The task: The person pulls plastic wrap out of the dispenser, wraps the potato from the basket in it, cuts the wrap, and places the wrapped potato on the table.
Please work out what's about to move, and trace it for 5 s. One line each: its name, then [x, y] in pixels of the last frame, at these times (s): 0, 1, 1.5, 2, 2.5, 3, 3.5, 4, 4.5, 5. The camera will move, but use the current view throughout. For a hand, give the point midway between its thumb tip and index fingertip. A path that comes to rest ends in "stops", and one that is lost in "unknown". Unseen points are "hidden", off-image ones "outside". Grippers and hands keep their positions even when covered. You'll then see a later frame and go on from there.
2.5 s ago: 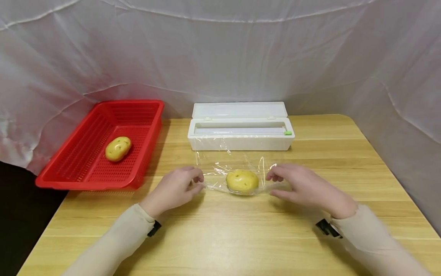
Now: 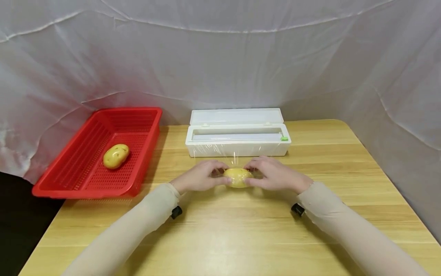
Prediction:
yellow potato: [238, 177] [238, 176] [236, 174] [240, 172] [242, 169] [244, 167] [243, 168] stops
clear plastic wrap sheet: [236, 168] [238, 171] [234, 171] [241, 171] [253, 169] stops
left hand: [233, 177] [231, 174] [228, 169] [238, 173] [239, 171] [241, 169] [242, 169] [243, 168] [242, 173] [242, 172]
right hand: [245, 176] [246, 167] [241, 174] [244, 171] [277, 161] [278, 165] [281, 163] [279, 163] [278, 166] [277, 169]

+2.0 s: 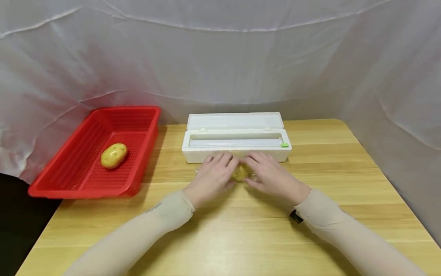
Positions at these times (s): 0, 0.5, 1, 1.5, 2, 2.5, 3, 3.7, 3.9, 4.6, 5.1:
yellow potato: [239, 172] [241, 169] [242, 167] [242, 168] [241, 167] [240, 170] [240, 170] [241, 170] [240, 169] [239, 168] [238, 163]
clear plastic wrap sheet: [240, 171] [252, 169] [253, 168] [253, 168] [253, 168] [252, 170] [253, 171] [252, 170] [251, 169] [239, 167] [237, 162]
left hand: [237, 173] [238, 171] [240, 168] [241, 169] [242, 167] [241, 173] [241, 172] [239, 170] [240, 170] [239, 168] [237, 161]
right hand: [243, 171] [275, 160] [277, 164] [279, 162] [278, 163] [277, 165] [276, 168] [273, 165] [268, 166] [246, 171] [244, 163]

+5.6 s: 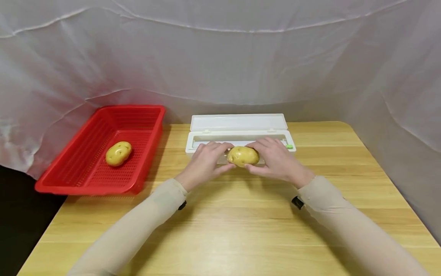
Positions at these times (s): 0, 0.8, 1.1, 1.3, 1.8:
yellow potato: [243, 156] [246, 140] [247, 135] [247, 132] hidden
clear plastic wrap sheet: [240, 156] [229, 141] [229, 138] [229, 135] hidden
left hand: [237, 157] [210, 146] [213, 148] [213, 149] unknown
right hand: [247, 157] [248, 143] [249, 139] [249, 136] unknown

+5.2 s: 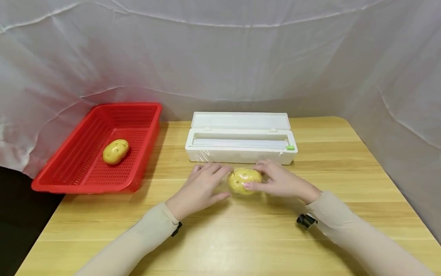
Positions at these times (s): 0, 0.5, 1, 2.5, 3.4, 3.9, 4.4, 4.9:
clear plastic wrap sheet: [240, 176] [240, 178] [245, 176] [271, 176] stops
green slide cutter: [291, 147] [291, 147] [291, 147] [291, 147] [291, 147] [291, 149] [284, 150] [278, 149]
left hand: [234, 184] [232, 179] [232, 170] [245, 156] [291, 145] [295, 149] [289, 149] [281, 149]
right hand: [246, 180] [245, 182] [255, 176] [295, 153] [294, 148] stops

